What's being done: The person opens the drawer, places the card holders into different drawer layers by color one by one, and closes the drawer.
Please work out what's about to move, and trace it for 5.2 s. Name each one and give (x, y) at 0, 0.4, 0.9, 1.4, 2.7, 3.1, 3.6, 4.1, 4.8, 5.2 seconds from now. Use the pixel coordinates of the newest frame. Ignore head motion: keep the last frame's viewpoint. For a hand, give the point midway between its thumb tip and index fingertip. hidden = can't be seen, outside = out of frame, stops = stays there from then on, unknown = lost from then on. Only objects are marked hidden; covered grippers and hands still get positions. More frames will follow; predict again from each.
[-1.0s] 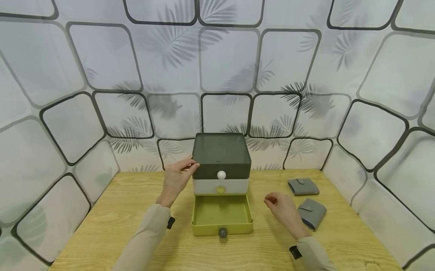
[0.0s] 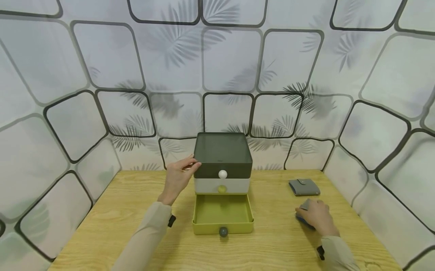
gray card holder with snap strap: (307, 210) (304, 208) (296, 206) (293, 206) (283, 197) (273, 193) (261, 200) (245, 204) (223, 208) (218, 209)
right hand: (301, 209) (299, 210) (292, 208) (293, 210) (284, 199) (275, 196) (261, 202) (247, 206) (226, 209) (218, 210)

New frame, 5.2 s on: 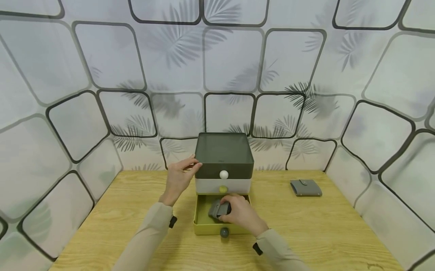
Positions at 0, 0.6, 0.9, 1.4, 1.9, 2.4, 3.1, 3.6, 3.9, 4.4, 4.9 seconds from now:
gray card holder with snap strap: (219, 210) (213, 210) (208, 211) stops
right hand: (219, 211) (212, 211) (211, 210) (221, 203) (237, 193) (257, 188) (274, 188) (290, 187) (300, 188) (304, 189) (303, 194)

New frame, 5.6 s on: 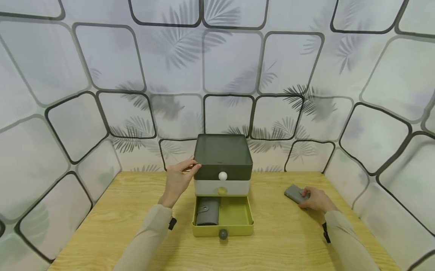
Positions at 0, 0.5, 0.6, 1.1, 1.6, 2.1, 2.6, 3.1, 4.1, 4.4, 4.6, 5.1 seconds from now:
gray card holder with snap strap: (297, 194) (295, 193) (293, 192) (286, 191) (276, 193) (265, 199) (255, 203) (241, 209) (227, 210) stops
right hand: (300, 201) (297, 198) (296, 198) (287, 196) (279, 200) (270, 205) (260, 209) (245, 213) (231, 214) (232, 209) (232, 210) (228, 219)

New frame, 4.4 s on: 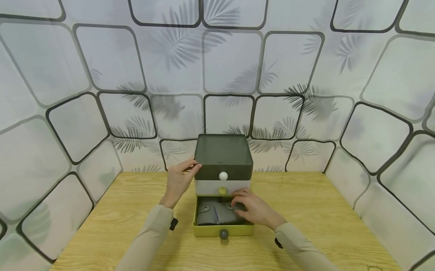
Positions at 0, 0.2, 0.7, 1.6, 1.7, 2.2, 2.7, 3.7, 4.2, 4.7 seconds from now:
yellow-green drawer with dark knob: (223, 226) (223, 226) (223, 226) (223, 226) (224, 226) (221, 227) (222, 215) (221, 201) stops
right hand: (233, 209) (233, 210) (229, 218) (227, 238) (226, 238) (222, 237) (221, 225) (221, 204) (221, 203) (230, 201)

